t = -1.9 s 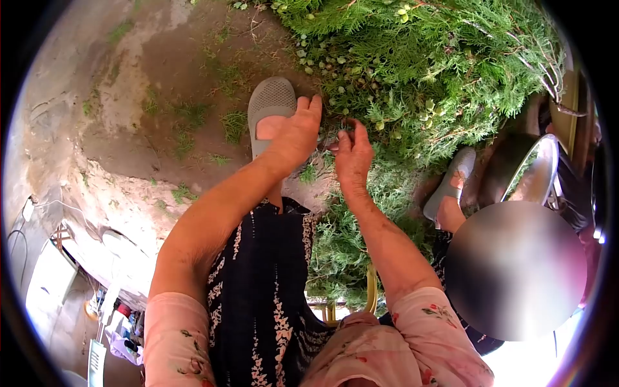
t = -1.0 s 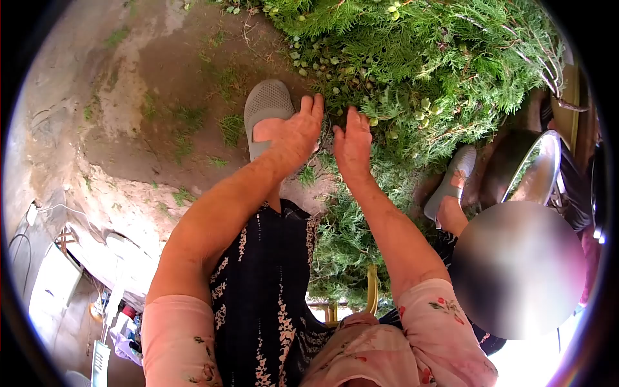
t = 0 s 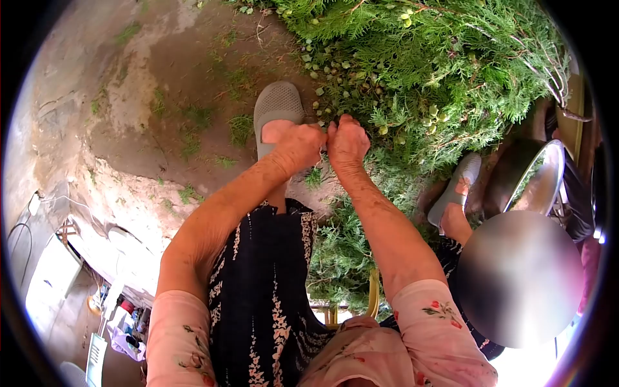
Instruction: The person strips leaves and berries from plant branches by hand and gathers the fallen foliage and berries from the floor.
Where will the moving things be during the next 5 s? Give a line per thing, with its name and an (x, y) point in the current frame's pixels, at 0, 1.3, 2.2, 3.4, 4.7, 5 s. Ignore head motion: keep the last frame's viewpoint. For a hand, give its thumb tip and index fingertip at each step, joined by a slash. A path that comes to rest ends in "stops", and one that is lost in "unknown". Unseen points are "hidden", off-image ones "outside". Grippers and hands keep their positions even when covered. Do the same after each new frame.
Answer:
handful of green cypress berries and leaf bits: (339, 99) (339, 99) (299, 84) (294, 86) (318, 90) (319, 89)
left hand: (316, 148)/(318, 145) (305, 132)/(310, 112) (303, 113)/(293, 93) (300, 114)/(290, 92) (284, 99)/(300, 50) (293, 90)/(312, 59)
right hand: (332, 126)/(340, 125) (329, 104)/(333, 82) (312, 92)/(301, 62) (299, 69)/(302, 47) (319, 132)/(350, 106) (314, 114)/(337, 82)

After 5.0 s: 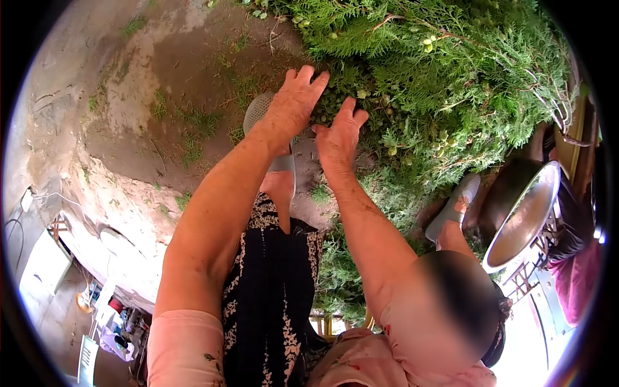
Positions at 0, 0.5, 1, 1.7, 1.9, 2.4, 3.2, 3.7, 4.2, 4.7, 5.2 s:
handful of green cypress berries and leaf bits: (331, 104) (331, 102) (338, 109) (371, 87) (390, 101) (451, 151) hidden hidden hidden hidden hidden
left hand: (303, 104)/(325, 73) (318, 112)/(326, 77) (337, 120)/(338, 88) (407, 168)/(426, 135) (410, 187)/(434, 165) (424, 163)/(448, 145) (292, 116)/(282, 90) (292, 106)/(287, 92) (294, 82)/(305, 69) (299, 81)/(301, 76) (267, 91)/(280, 101)
right hand: (324, 130)/(350, 99) (326, 116)/(337, 89) (364, 88)/(338, 89) (406, 78)/(372, 71) (413, 105)/(381, 94) (483, 134)/(470, 127) (533, 199)/(533, 195) (309, 165)/(312, 155) (307, 111)/(301, 95) (317, 109)/(324, 91) (314, 115)/(324, 86)

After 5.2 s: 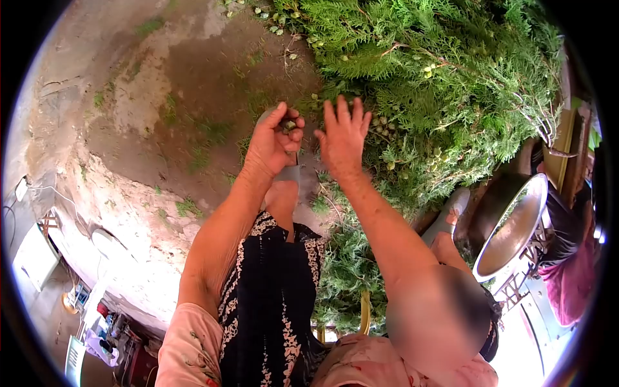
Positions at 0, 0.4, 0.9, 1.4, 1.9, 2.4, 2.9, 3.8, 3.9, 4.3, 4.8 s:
small cypress sprig with berries: hidden hidden (307, 119) (330, 123) (327, 130) (326, 137) (336, 157) (338, 149) hidden hidden hidden
left hand: (282, 104)/(293, 115) (270, 108)/(282, 116) (283, 110)/(288, 111) (311, 127)/(311, 126) (323, 143)/(318, 114) (321, 150)/(321, 119) (332, 159)/(334, 142) (329, 140)/(335, 147) (326, 139)/(328, 142) (313, 130)/(319, 109) (320, 136)/(330, 101)
right hand: (322, 130)/(333, 104) (358, 126)/(355, 112) (308, 131)/(317, 125) (333, 129)/(330, 124) (325, 142)/(330, 122) (325, 142)/(324, 141) (342, 149)/(339, 149) (346, 151)/(346, 142) (366, 138)/(370, 127) (353, 149)/(369, 122) (342, 151)/(360, 112)

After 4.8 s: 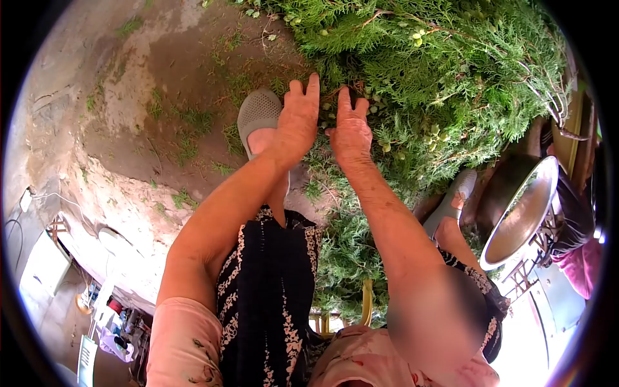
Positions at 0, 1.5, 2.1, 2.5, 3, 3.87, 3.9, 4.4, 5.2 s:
bunch of green cypress berries and sprigs: (329, 108) (479, 334) outside outside outside outside outside outside outside
left hand: (306, 117)/(314, 79) (421, 353)/(469, 342) outside outside outside outside outside outside outside
right hand: (332, 133)/(349, 90) (445, 213)/(452, 203) outside (454, 386)/outside (455, 379)/(442, 385) (444, 375)/(434, 376) (444, 374)/(434, 376) (447, 382)/outside (441, 378)/(432, 380)

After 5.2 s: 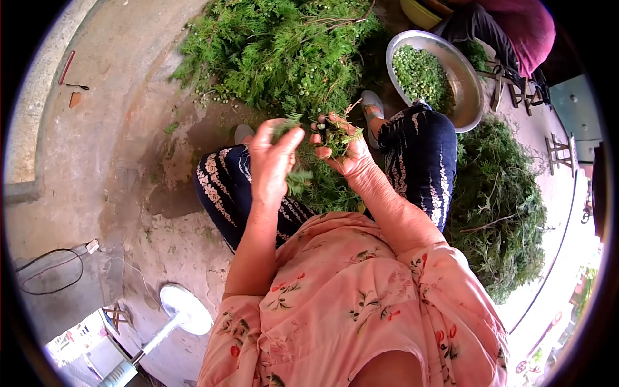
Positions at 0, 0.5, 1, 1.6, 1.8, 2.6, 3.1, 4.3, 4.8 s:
bunch of green cypress berries and sprigs: (334, 135) (330, 140) (323, 150) (324, 146) (327, 145) (464, 68) (477, 77) hidden hidden
leafy cypress twigs with brown stem: (288, 128) (301, 127) (311, 127) (298, 129) (296, 132) (299, 155) (307, 156) (306, 152) (313, 145)
left hand: (296, 129)/(292, 123) (344, 144)/(323, 126) (321, 132)/(317, 128) (294, 121)/(295, 125) (287, 119)/(293, 122) (296, 148)/(298, 151) (303, 152)/(303, 155) (312, 150)/(314, 149) (311, 153)/(313, 148)
right hand: (337, 116)/(325, 118) (328, 128)/(320, 120) (323, 128)/(317, 129) (325, 122)/(314, 130) (327, 118)/(315, 127) (483, 63)/(465, 55) (484, 73)/(473, 64) (344, 119)/(344, 117) (333, 140)/(330, 138)

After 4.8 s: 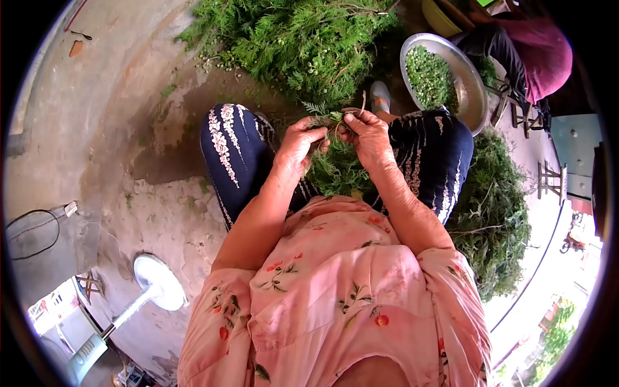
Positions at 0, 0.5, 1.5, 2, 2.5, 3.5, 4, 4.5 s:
leafy cypress twigs with brown stem: (327, 118) (306, 119) (324, 130) hidden hidden hidden hidden hidden
left hand: (324, 125)/(327, 121) (315, 120)/(308, 110) (323, 135)/(320, 126) (304, 130)/(304, 128) (296, 132)/(299, 120) (217, 166)/(221, 162) (197, 167)/(178, 160) (214, 181)/(212, 181)
right hand: (349, 116)/(345, 114) (315, 143)/(322, 145) (434, 99)/(428, 100) (488, 105)/(478, 97) (483, 99)/(476, 88) (475, 91)/(466, 78) (473, 87)/(463, 73) (468, 83)/(459, 70)

